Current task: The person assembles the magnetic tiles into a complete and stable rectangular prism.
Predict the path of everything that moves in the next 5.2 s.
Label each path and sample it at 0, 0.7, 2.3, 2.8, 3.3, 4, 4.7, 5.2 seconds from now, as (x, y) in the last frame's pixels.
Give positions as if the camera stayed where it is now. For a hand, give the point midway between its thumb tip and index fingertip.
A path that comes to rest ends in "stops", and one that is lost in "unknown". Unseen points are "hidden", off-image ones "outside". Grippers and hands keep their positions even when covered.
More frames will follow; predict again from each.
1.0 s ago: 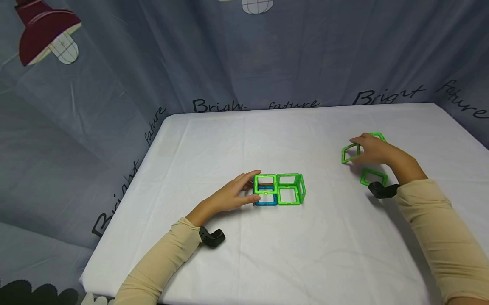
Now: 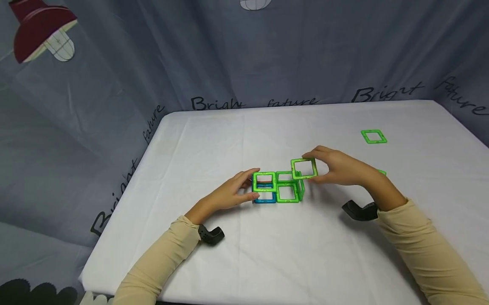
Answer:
green square tile with red back: (304, 169) (289, 181) (288, 178) (288, 178) (288, 178) (288, 178) (288, 178) hidden
green square magnetic tile: (379, 174) (379, 174) (379, 174) (372, 176) (366, 179) (331, 171) (280, 195) (261, 196)
right hand: (312, 170) (296, 182) unknown

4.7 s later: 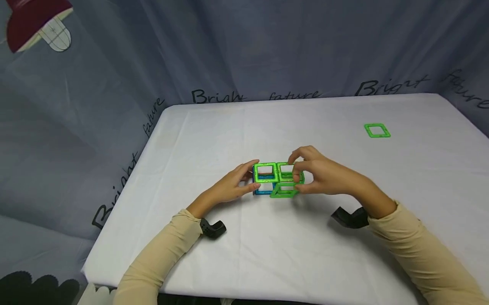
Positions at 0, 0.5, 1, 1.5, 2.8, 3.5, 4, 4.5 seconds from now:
green square magnetic tile: (284, 190) (265, 192) stops
right hand: (305, 185) (283, 190) (282, 189) (281, 188) (273, 186) (271, 185) (271, 186) (291, 176)

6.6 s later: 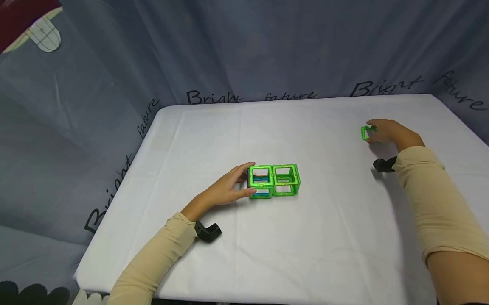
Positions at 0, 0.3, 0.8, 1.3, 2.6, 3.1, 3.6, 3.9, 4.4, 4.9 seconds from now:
green square magnetic tile: hidden (364, 143) (339, 155) (335, 157) (323, 169) (307, 188) (289, 196) (287, 193) stops

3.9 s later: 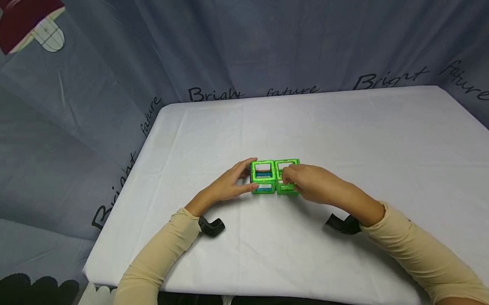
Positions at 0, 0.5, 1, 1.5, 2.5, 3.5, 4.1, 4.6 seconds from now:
right hand: (299, 188) (299, 186) (302, 185) (302, 183) (300, 171) stops

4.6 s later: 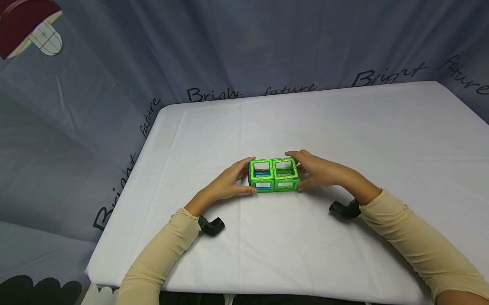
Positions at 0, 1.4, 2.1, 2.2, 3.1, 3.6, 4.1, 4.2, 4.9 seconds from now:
green square magnetic tile: hidden (281, 158) (282, 162) (283, 164) (289, 167) (289, 164) (305, 166) (307, 169) (299, 174)
right hand: (298, 171) (303, 171) (288, 164) (287, 165) (299, 167) (301, 164) (315, 173) (317, 177) (309, 179)

